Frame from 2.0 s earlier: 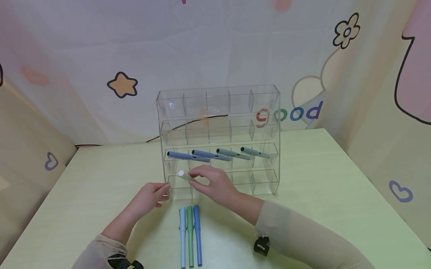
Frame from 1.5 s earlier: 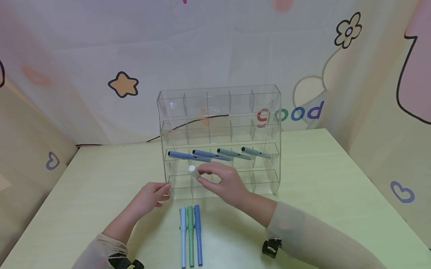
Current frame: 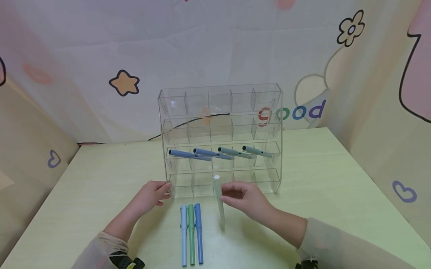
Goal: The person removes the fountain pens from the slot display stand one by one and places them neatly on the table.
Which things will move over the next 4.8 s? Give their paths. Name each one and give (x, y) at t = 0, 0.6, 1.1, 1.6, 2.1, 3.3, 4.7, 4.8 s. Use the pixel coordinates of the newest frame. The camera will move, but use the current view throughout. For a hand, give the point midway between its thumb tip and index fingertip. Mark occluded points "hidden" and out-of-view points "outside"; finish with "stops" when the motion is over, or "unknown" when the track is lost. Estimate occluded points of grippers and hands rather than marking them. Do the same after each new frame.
pale cream-green fountain pen: (220, 203) (221, 216) (221, 222) (228, 227) (229, 226) (212, 234) (207, 232) (207, 233)
right hand: (222, 192) (223, 200) (222, 205) (224, 210) (225, 209) (213, 210) (211, 203) (212, 201)

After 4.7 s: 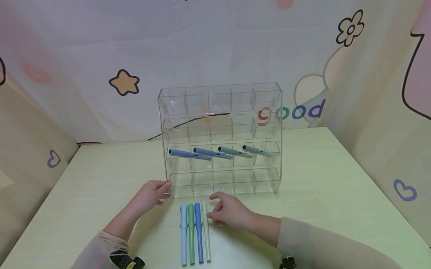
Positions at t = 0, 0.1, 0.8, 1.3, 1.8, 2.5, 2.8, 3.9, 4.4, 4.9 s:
gray-green fountain pen: (257, 150) (257, 150) (257, 150) (257, 150) (257, 150) (257, 150) (257, 151) (258, 141) (258, 141) (260, 156)
right hand: (211, 202) (212, 201) (233, 186) (246, 173) (263, 150) (253, 150) (252, 150) (256, 142) (257, 142) (259, 156)

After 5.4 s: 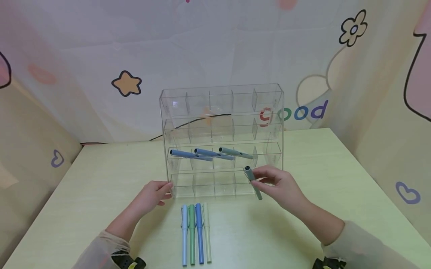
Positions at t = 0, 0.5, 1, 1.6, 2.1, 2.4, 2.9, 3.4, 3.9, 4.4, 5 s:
gray-green fountain pen: (253, 183) (239, 199) (229, 218) (227, 227) (227, 229) (219, 232) (215, 232) stops
right hand: (251, 176) (237, 187) (229, 198) (225, 205) (222, 208) (219, 208) (217, 204) (216, 203) (222, 196) (241, 162) (234, 150)

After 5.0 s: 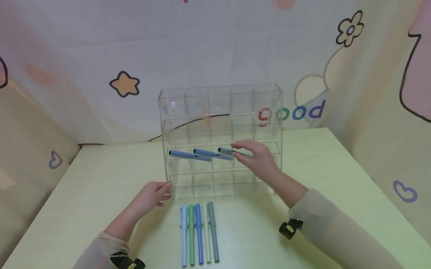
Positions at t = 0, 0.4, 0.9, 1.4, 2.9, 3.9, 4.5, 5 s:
gray-green fountain pen: (234, 153) (234, 152) (238, 142) (244, 150) (235, 219) (234, 226) (223, 229) (220, 231)
right hand: (233, 150) (230, 151) (237, 141) (246, 147) (234, 197) (230, 205) (222, 204) (220, 204)

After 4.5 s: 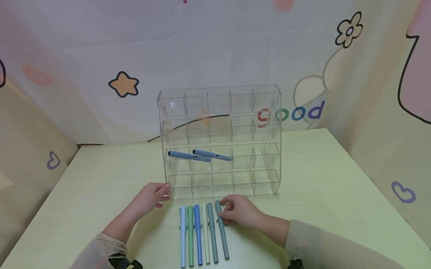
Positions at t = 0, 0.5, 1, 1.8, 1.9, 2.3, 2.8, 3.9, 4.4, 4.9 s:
slate blue fountain pen: (212, 155) (212, 155) (212, 155) (212, 155) (212, 155) (212, 155) (212, 155) (210, 154) (208, 147) (216, 150)
right hand: (221, 205) (219, 205) (220, 204) (225, 184) (225, 180) (228, 167) (218, 152) (208, 153) (207, 145) (217, 147)

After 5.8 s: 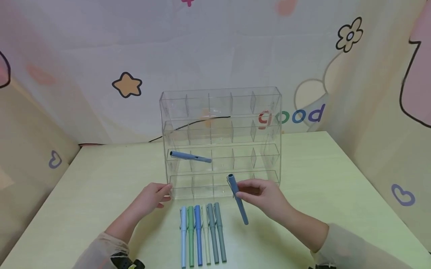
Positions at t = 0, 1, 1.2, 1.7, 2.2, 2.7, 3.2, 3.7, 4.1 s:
slate blue fountain pen: (238, 200) (242, 230) (244, 230) (243, 228) (232, 232) (228, 231) stops
right hand: (236, 187) (236, 209) (236, 210) (236, 209) (229, 207) (226, 206) (226, 205) (226, 193) (224, 185)

